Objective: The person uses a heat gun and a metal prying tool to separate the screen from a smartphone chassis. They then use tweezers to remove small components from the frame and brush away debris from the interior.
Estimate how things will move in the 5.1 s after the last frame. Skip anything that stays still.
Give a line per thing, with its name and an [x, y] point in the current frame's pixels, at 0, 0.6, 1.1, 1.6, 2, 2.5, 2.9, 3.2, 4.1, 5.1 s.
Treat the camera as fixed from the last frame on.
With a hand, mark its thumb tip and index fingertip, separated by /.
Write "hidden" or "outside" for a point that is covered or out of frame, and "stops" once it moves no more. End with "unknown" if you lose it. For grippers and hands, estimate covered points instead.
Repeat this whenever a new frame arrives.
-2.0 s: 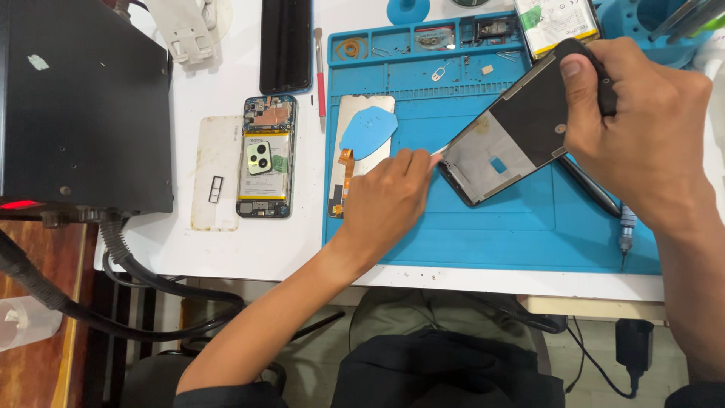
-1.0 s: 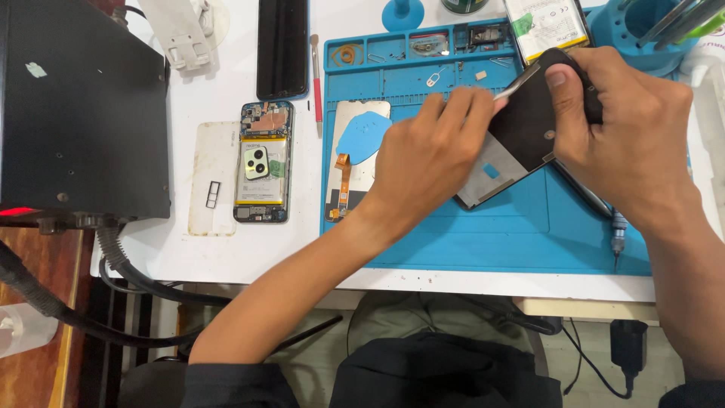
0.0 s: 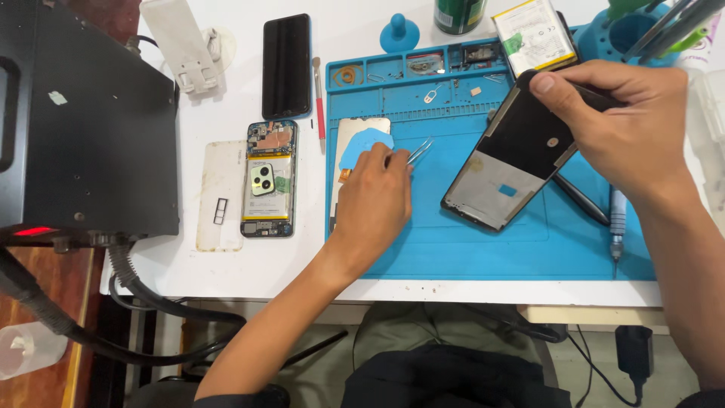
black and silver phone frame: [517, 153] [477, 149] [428, 108] [430, 108] [443, 119] [453, 127] [451, 130] [437, 119] [443, 119] [446, 120]
black cleaning brush: [566, 187] [566, 187] [553, 163] [510, 109] [504, 169] [506, 137] [506, 172] [522, 137] [507, 158] [512, 167]
left hand: [410, 172]/[404, 155] [448, 67]/[524, 92] [371, 45]/[458, 38] [377, 43]/[457, 42] [395, 54]/[473, 57] [409, 63]/[482, 75] [404, 60]/[449, 26] [382, 54]/[426, 17] [387, 61]/[425, 18] [388, 63]/[429, 21]
right hand: [540, 83]/[542, 80] [550, 51]/[566, 39] [539, 171]/[537, 150] [512, 129]/[508, 103] [514, 179]/[470, 169] [512, 147]/[483, 129] [514, 185]/[489, 171] [523, 157]/[506, 133] [502, 182]/[479, 158] [511, 179]/[495, 167]

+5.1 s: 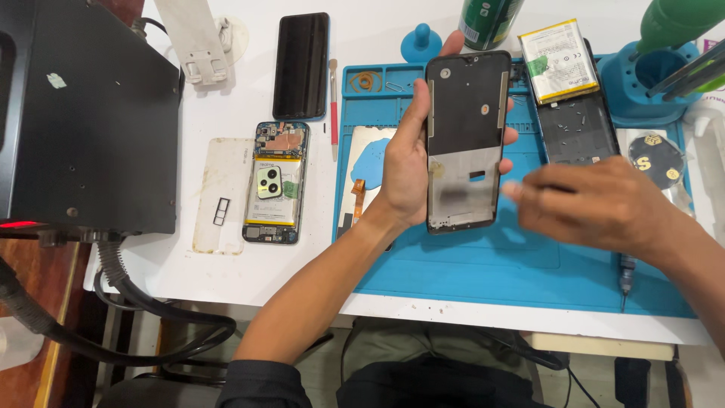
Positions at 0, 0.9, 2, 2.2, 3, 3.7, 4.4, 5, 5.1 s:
black and silver phone frame: [466, 144] [450, 127] [489, 180] [491, 186] [478, 172] [470, 165] [479, 169] stops
black cleaning brush: [527, 195] [527, 208] [549, 183] [574, 139] [589, 135] [595, 133] [578, 141] stops
left hand: [413, 84]/[456, 46] [391, 70]/[433, 26] [453, 104]/[520, 86] [462, 110]/[526, 91] [442, 100]/[508, 74] [427, 97]/[492, 66] [457, 110]/[518, 114] [447, 105]/[517, 119] [445, 104]/[515, 117]
right hand: [523, 205]/[508, 193] [525, 231]/[538, 226] [540, 201]/[524, 173] [563, 147]/[560, 131] [586, 150]/[587, 129] [590, 143]/[591, 121] [569, 138]/[570, 129] [573, 147]/[570, 131] [579, 144]/[571, 126]

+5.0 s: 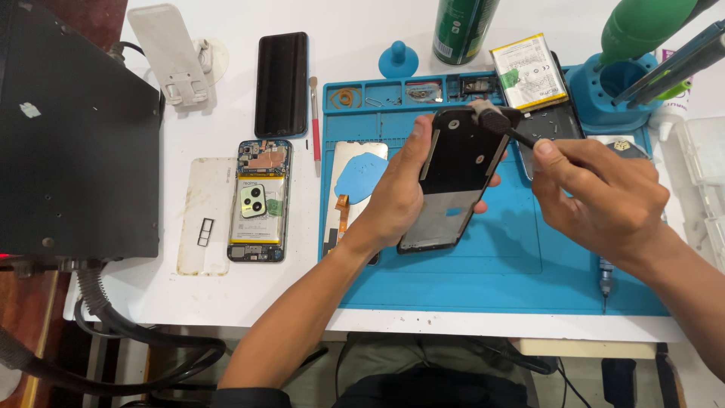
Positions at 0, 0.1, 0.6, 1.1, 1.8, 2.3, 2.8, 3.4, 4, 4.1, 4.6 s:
black and silver phone frame: [455, 182] [454, 182] [448, 181] [448, 182] [454, 181] [446, 180] [448, 182] [465, 191] [464, 191] [464, 191] [325, 101]
black cleaning brush: [546, 152] [550, 149] [561, 142] [563, 141] [562, 142] [567, 141] [564, 144] [525, 177] [538, 159] [519, 178] [516, 183]
left hand: [421, 121]/[490, 132] [419, 121]/[488, 130] [417, 121]/[487, 132] [417, 121]/[486, 132] [422, 118]/[490, 129] [412, 121]/[485, 131] [415, 121]/[481, 122] [432, 124]/[501, 134] [397, 123]/[492, 116] [397, 122]/[489, 115] [239, 66]/[329, 36]
right hand: [544, 157]/[540, 143] [550, 153]/[540, 137] [559, 148]/[560, 133] [557, 152]/[560, 134] [560, 147]/[564, 135] [558, 149]/[564, 131] [561, 151]/[564, 133] [522, 187]/[508, 169] [527, 172]/[518, 150] [508, 185]/[498, 168] [511, 187]/[521, 178]

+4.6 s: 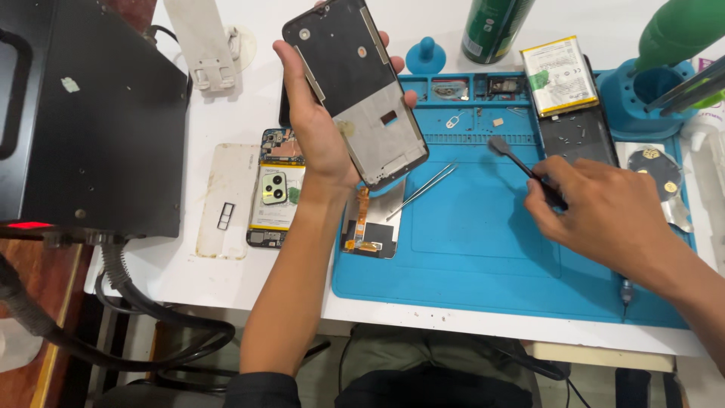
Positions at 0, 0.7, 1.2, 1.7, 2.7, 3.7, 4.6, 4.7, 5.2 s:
black and silver phone frame: [357, 94] [394, 115] [442, 143] [466, 164] [476, 173] [464, 167] stops
curved metal tweezers: [423, 190] [488, 159] [552, 129] [546, 70] [532, 71] [479, 131] [472, 144] [479, 136] [478, 135]
black cleaning brush: [544, 186] [532, 225] stops
left hand: [276, 55]/[366, 29] [326, 55]/[406, 36] [387, 80]/[462, 67] [417, 99]/[489, 92] [437, 109]/[511, 122] [428, 103]/[474, 128] [428, 105]/[459, 149] stops
right hand: [536, 190]/[546, 181] [439, 199]/[439, 182] [566, 126]/[570, 110] [556, 65]/[558, 31] [526, 72]/[538, 57] [475, 134]/[481, 117] [467, 151]/[481, 137] [471, 139]/[483, 127] [471, 140]/[480, 128]

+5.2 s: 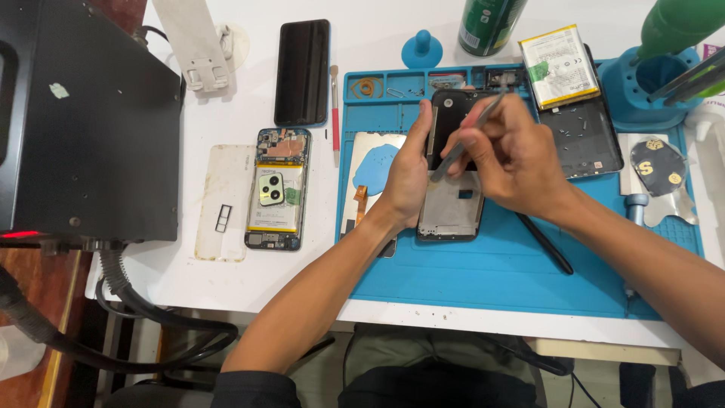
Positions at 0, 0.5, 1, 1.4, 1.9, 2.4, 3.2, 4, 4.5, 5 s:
curved metal tweezers: [471, 131] [474, 131] [465, 148] [471, 136] [465, 147] [467, 140] [457, 151] [462, 143] [473, 128] [464, 138]
left hand: [420, 105]/[455, 143] [421, 105]/[457, 142] [417, 111]/[459, 131] [423, 98]/[463, 143] [419, 115]/[460, 132] [418, 107]/[459, 135] [409, 107]/[459, 121] [406, 105]/[458, 120] stops
right hand: [464, 138]/[473, 125] [470, 131]/[478, 124] [460, 155]/[472, 142] [466, 137]/[473, 130] [458, 152]/[470, 140] [462, 145]/[469, 134] [452, 158]/[462, 144] [457, 149]/[468, 137] [469, 129]/[476, 120] [457, 140]/[466, 128]

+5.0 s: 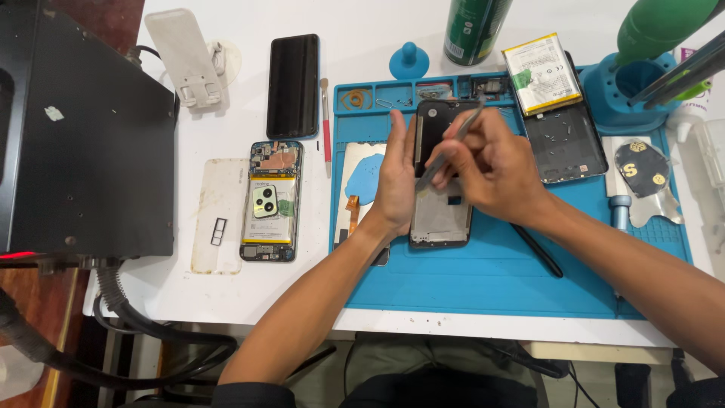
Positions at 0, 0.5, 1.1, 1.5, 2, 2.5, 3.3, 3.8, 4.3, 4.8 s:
curved metal tweezers: [452, 146] [448, 145] [441, 160] [440, 163] [452, 147] [451, 142] [457, 143] [448, 151] stops
right hand: [446, 149]/[454, 136] [444, 148]/[451, 139] [436, 172]/[444, 157] [437, 174]/[445, 159] [446, 151]/[455, 141] [444, 147]/[451, 139] [452, 144]/[461, 136] [445, 158]/[451, 148] [443, 157]/[448, 146] [444, 150]/[453, 141]

